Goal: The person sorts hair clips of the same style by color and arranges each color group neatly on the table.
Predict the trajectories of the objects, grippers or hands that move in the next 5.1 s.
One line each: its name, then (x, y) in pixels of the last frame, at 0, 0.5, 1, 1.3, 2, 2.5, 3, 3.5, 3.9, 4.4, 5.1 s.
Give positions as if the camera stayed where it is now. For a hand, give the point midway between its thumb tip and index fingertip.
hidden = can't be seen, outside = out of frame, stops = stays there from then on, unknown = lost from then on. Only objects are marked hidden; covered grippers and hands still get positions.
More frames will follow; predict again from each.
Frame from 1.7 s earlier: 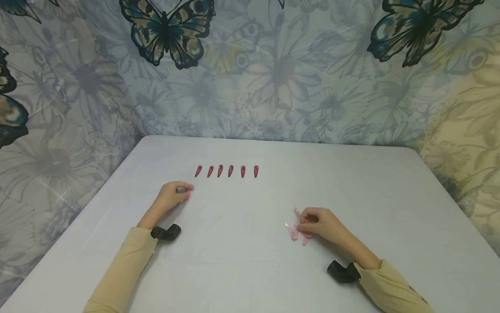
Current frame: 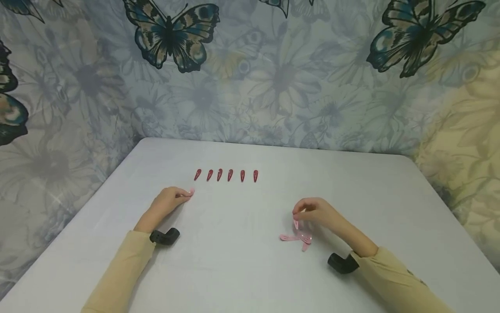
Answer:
pink hair clip: (296, 223) (264, 199) (230, 196) (218, 190) (202, 195) stops
right hand: (300, 217) (267, 196) (236, 191) (225, 186) (211, 190) (211, 191) (208, 193) (209, 192) (208, 191) (209, 191) (240, 179)

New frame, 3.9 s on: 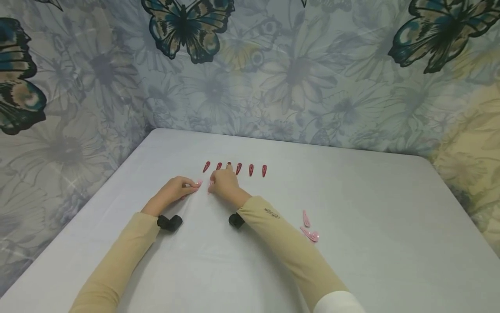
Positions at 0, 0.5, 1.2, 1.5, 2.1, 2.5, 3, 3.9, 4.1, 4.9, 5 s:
pink hair clip: (306, 218) (306, 218) (306, 218) (306, 218) (306, 218) (307, 220) (306, 220) (306, 218) (306, 215) (293, 202) (287, 202)
right hand: (217, 185) (218, 185) (250, 174) (284, 181) (311, 210) (313, 216) (311, 219) (313, 217) (312, 215) (301, 206) (296, 204)

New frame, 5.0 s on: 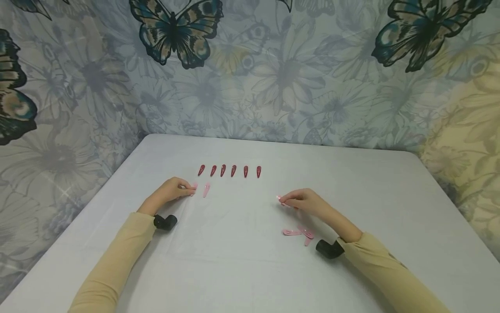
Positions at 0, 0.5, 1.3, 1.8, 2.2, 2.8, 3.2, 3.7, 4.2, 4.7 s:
pink hair clip: (281, 201) (265, 197) (232, 186) (220, 185) (217, 184) (218, 187) stops
right hand: (290, 203) (270, 195) (236, 187) (224, 185) (222, 183) (224, 188) stops

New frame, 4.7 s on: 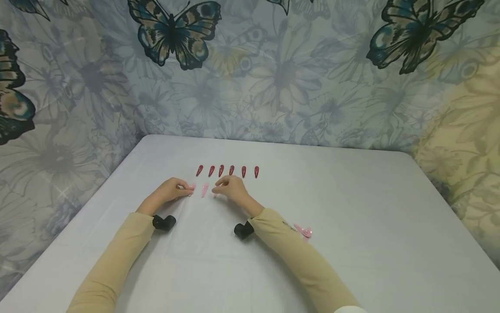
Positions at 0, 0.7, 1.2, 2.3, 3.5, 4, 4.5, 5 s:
pink hair clip: hidden hidden (289, 232) (286, 231) (284, 223) (275, 208) (248, 193) (233, 191)
right hand: (220, 189) (252, 184) (287, 198) (290, 232) (289, 219) (280, 205) (253, 190) (239, 186)

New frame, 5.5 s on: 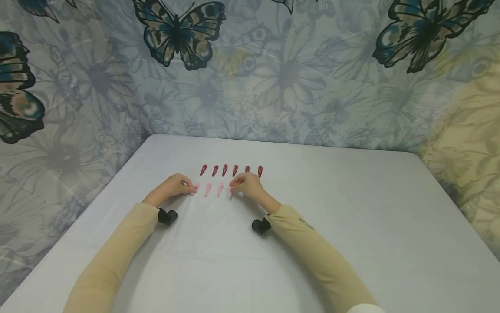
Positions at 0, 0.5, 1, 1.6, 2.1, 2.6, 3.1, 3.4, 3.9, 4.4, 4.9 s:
right hand: (237, 188) (239, 188) (238, 187) (238, 186) (241, 181) (259, 179) (285, 198) (300, 210) (315, 231) (309, 235) (311, 234)

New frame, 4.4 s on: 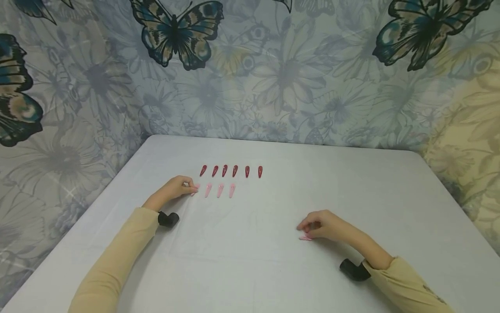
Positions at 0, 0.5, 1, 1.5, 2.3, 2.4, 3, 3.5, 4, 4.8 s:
pink hair clip: (307, 230) (309, 227) (307, 231) (307, 225) (302, 215) (298, 214) (284, 203) (258, 194) (248, 190) (246, 190)
right hand: (309, 235) (312, 234) (313, 236) (313, 226) (306, 212) (302, 210) (288, 197) (262, 189) (255, 186) (254, 190)

